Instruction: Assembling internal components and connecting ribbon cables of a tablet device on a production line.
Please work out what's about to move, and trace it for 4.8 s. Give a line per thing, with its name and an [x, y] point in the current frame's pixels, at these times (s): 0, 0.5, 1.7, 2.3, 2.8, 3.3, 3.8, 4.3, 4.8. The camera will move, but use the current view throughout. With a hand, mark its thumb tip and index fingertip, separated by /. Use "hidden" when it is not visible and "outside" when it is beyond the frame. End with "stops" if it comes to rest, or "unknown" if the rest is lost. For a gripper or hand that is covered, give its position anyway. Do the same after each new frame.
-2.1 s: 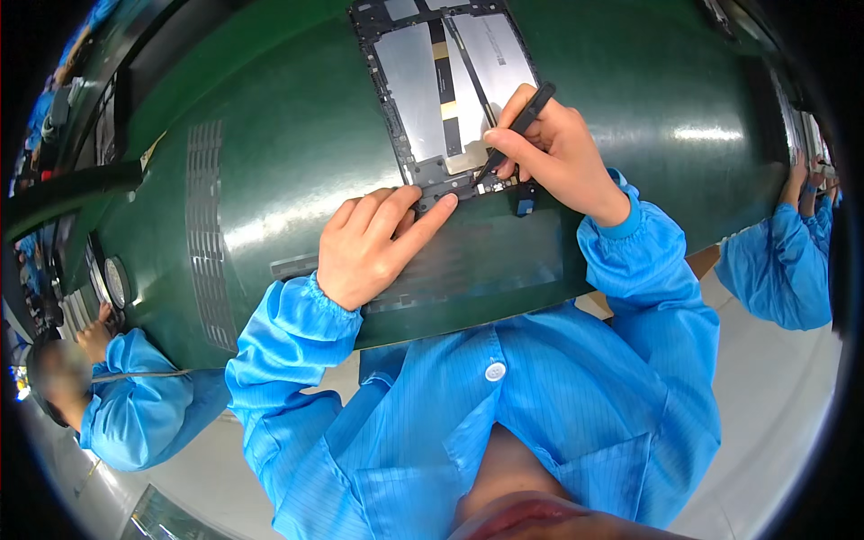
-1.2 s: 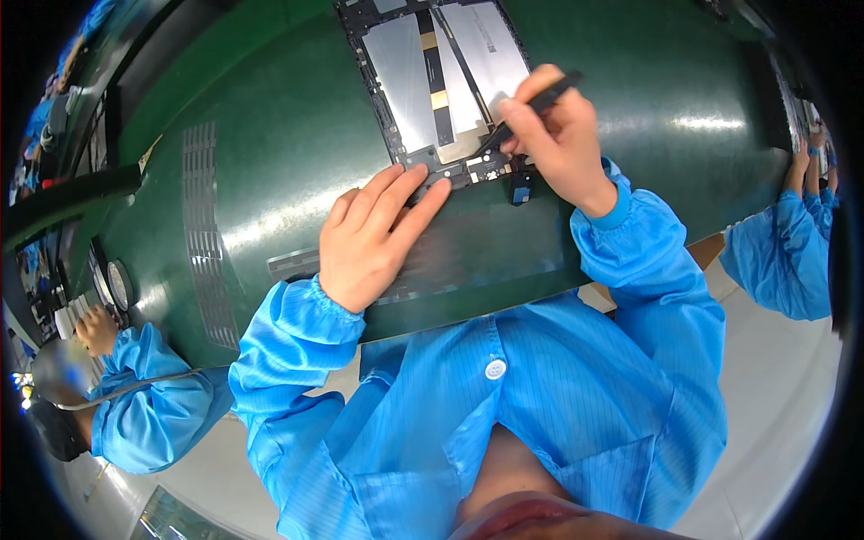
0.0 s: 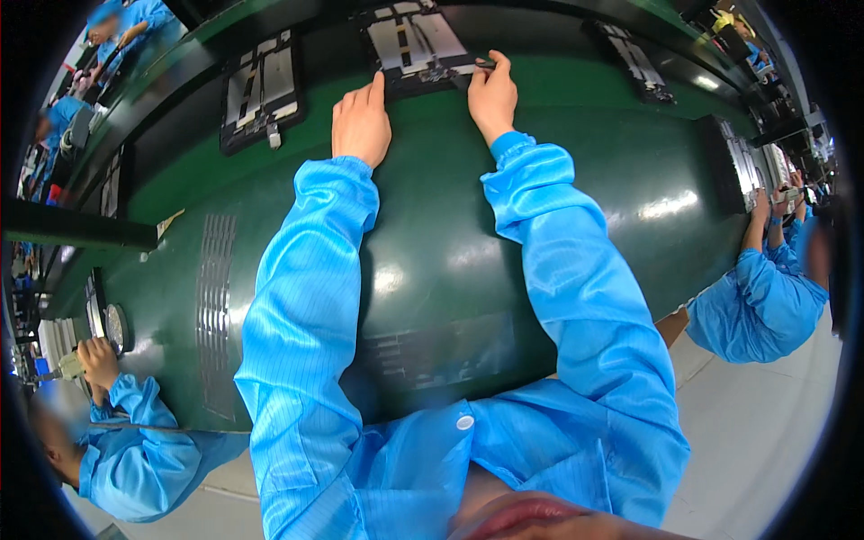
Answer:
black tweezers: [475, 66] [528, 127] [550, 221] [552, 222] [478, 273] [481, 279] [475, 281] [479, 280] [487, 282]
open tablet chassis: [416, 45] [448, 109] [450, 237] [458, 227] [466, 229] [475, 211] [487, 213] [482, 213] [492, 210]
left hand: [374, 109]/[373, 74] [395, 145]/[377, 129] outside outside [427, 311]/[428, 298] [433, 308]/[435, 301] [435, 307]/[437, 302] [444, 312]/[443, 302] [453, 316]/[451, 306]
right hand: [478, 67]/[493, 52] [507, 125]/[517, 110] [512, 215]/[516, 187] [523, 210]/[525, 190] [454, 282]/[446, 254] [455, 285]/[448, 261] [458, 302]/[446, 278] [465, 307]/[454, 282] [471, 306]/[461, 279]

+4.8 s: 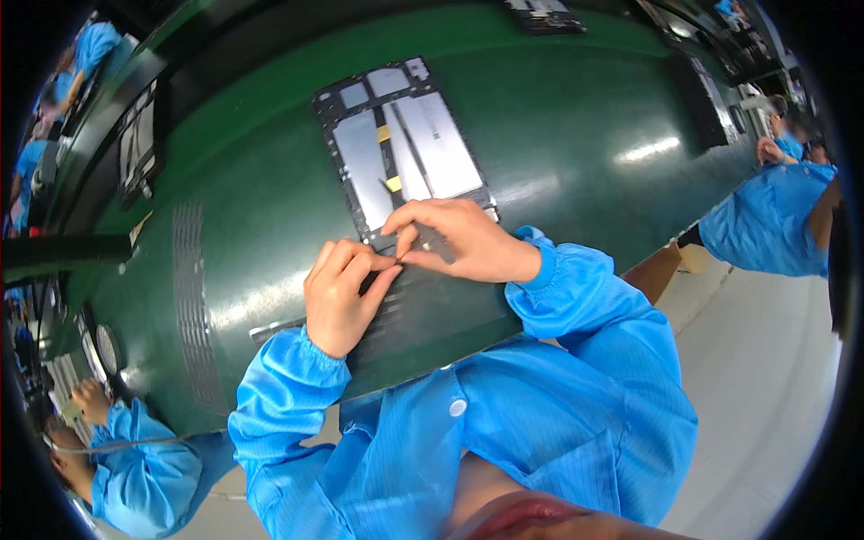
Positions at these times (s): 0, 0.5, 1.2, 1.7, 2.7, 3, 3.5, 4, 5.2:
black tweezers: [419, 229] [416, 234] [415, 227] [422, 237] [461, 231] [453, 246] [473, 227] [448, 256] [459, 266]
open tablet chassis: [401, 148] [411, 152] [411, 154] [403, 153] [396, 160] [397, 158] [394, 161] [394, 163] [399, 167]
left hand: [392, 272]/[386, 262] [386, 279]/[393, 261] [372, 284]/[391, 261] [364, 279]/[380, 253] [376, 283]/[395, 259] [375, 282]/[394, 259] [370, 288]/[389, 264] [366, 292]/[383, 267] [409, 338]/[423, 308]
right hand: [407, 258]/[390, 230] [407, 261]/[390, 233] [407, 259]/[389, 230] [409, 250]/[386, 227] [438, 244]/[417, 220] [438, 257]/[417, 239] [454, 228]/[440, 225] [430, 265]/[411, 254] [435, 280]/[446, 268]

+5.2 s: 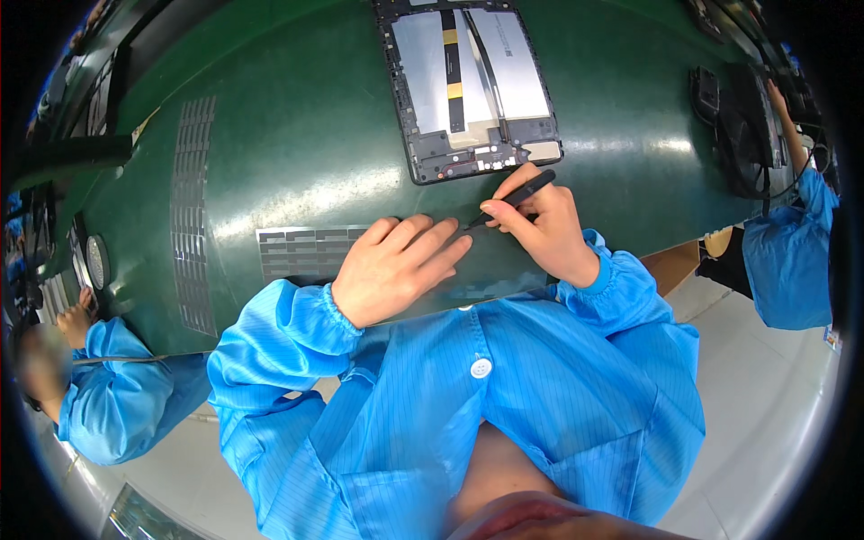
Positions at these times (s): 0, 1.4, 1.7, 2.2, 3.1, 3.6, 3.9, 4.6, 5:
black tweezers: [513, 198] [465, 103] [465, 102] [463, 100] [510, 105] [507, 105] [501, 112] [504, 110] [545, 78]
open tablet chassis: [466, 78] [452, 65] [451, 62] [449, 58] [449, 56] [449, 52] [441, 62] [445, 61] [461, 61]
left hand: [439, 272]/[464, 239] [403, 200]/[419, 180] [397, 210]/[416, 179] [395, 209]/[421, 178] [391, 209]/[426, 175] [392, 202]/[424, 177] [389, 214]/[432, 178] [407, 203]/[444, 169] [395, 185]/[403, 137]
right hand: [484, 209]/[497, 199] [441, 103]/[451, 109] [441, 102]/[450, 108] [438, 103]/[449, 108] [486, 107]/[493, 109] [485, 104]/[492, 107] [478, 114]/[488, 117] [477, 108]/[490, 113] [546, 58]/[542, 64]

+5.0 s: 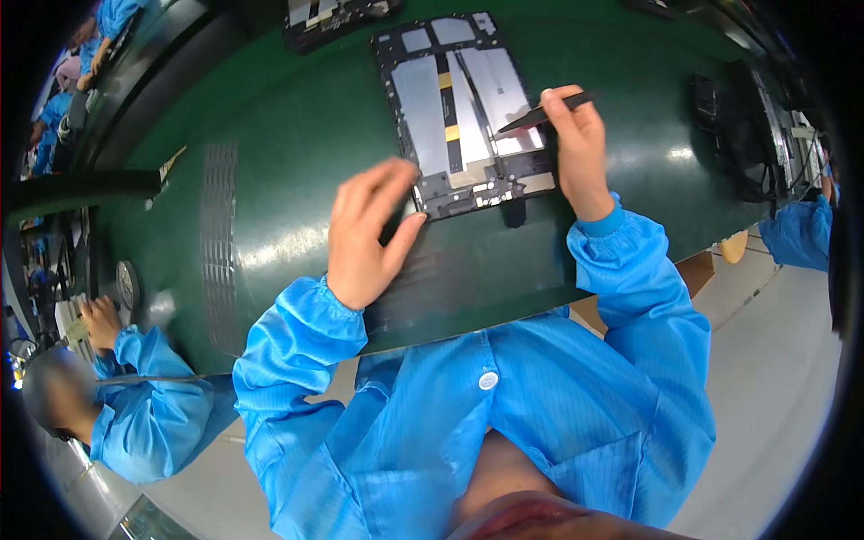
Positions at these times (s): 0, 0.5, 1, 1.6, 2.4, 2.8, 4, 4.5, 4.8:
black tweezers: [544, 113] [540, 100] [435, 25] outside [491, 6] [572, 108] [587, 105] stops
open tablet chassis: [462, 115] [349, 127] [190, 68] [140, 86] stops
open tablet chassis: [337, 16] [337, 16] [337, 16] outside outside [462, 70] [471, 70] [466, 73] [479, 72]
left hand: [417, 224]/[421, 181] [281, 237]/[263, 192] [172, 117]/[164, 114] [296, 25]/[289, 31] [328, 17]/[331, 16] [395, 138]/[361, 74] unknown
right hand: [543, 94]/[541, 99] [537, 82]/[507, 81] [407, 21]/[408, 6] outside [457, 5]/outside [540, 110]/[555, 70] [555, 102]/[568, 67] [551, 97]/[562, 64] [556, 106]/[570, 70]

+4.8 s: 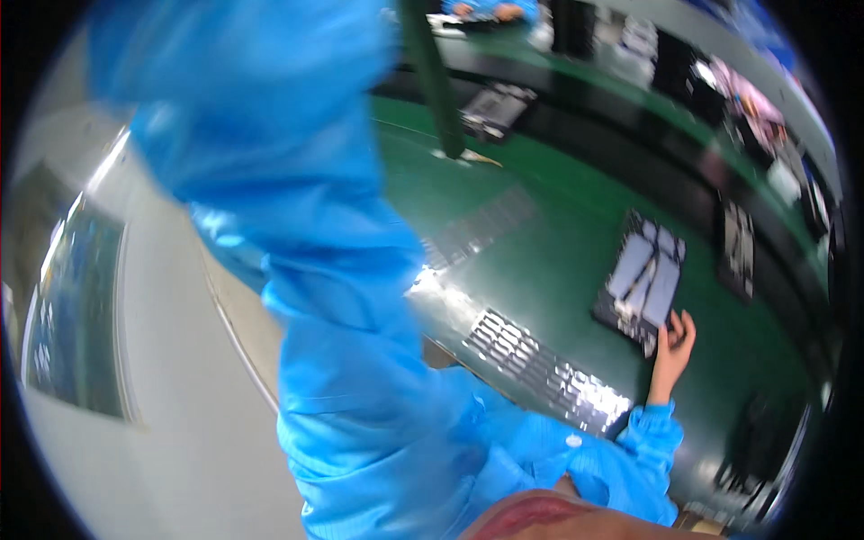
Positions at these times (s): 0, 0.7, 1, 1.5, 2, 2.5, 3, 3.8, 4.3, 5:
black tweezers: [676, 337] [674, 345] [669, 343] [673, 348] [662, 341] [623, 333] [622, 327] [616, 323] [617, 324] [628, 340]
right hand: [662, 327]/[682, 312] [648, 338]/[677, 320] [634, 362]/[667, 319] [644, 355]/[666, 331] [640, 332]/[654, 313] [606, 329]/[616, 313] [603, 324]/[615, 306] [602, 320]/[614, 300] [601, 321]/[611, 301] [614, 332]/[615, 319]

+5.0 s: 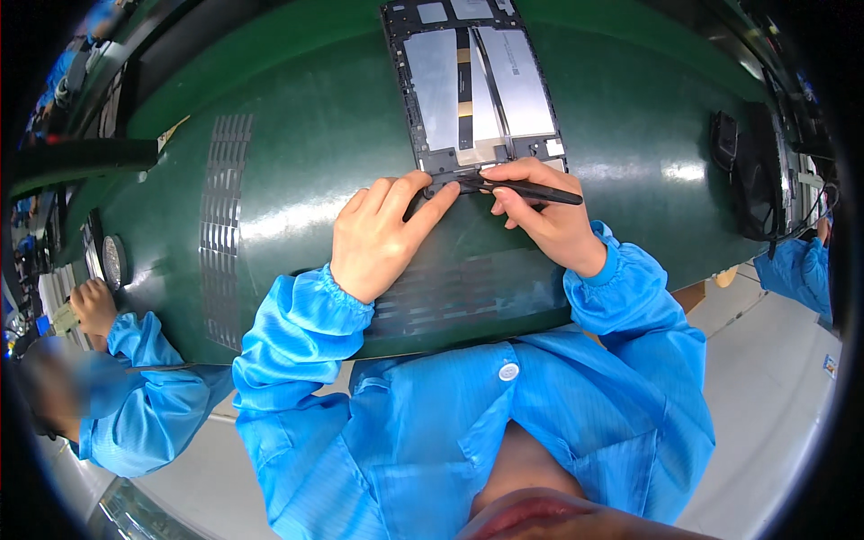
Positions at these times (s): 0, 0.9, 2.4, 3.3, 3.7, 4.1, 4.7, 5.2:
black tweezers: [527, 190] [537, 179] [539, 232] [520, 244] [568, 195] [490, 117] [501, 126] [507, 130]
open tablet chassis: [474, 92] [473, 90] [478, 114] [478, 114] [478, 114] [476, 91] [498, 98] [505, 103]
small black tape strip: hidden hidden hidden [490, 277] [526, 243] [471, 185] [489, 187] [495, 191]
left hand: [417, 216]/[451, 187] [413, 215]/[448, 186] [443, 300]/[475, 287] [445, 298]/[480, 285] [442, 293]/[486, 287] [423, 207]/[439, 189] [436, 208]/[457, 192] [441, 213]/[465, 195]
right hand: [496, 194]/[484, 173] [507, 179]/[498, 169] [517, 238]/[521, 232] [497, 257]/[509, 246] [563, 182]/[558, 180] [467, 116]/[472, 116] [481, 123]/[489, 129] [487, 129]/[490, 126]

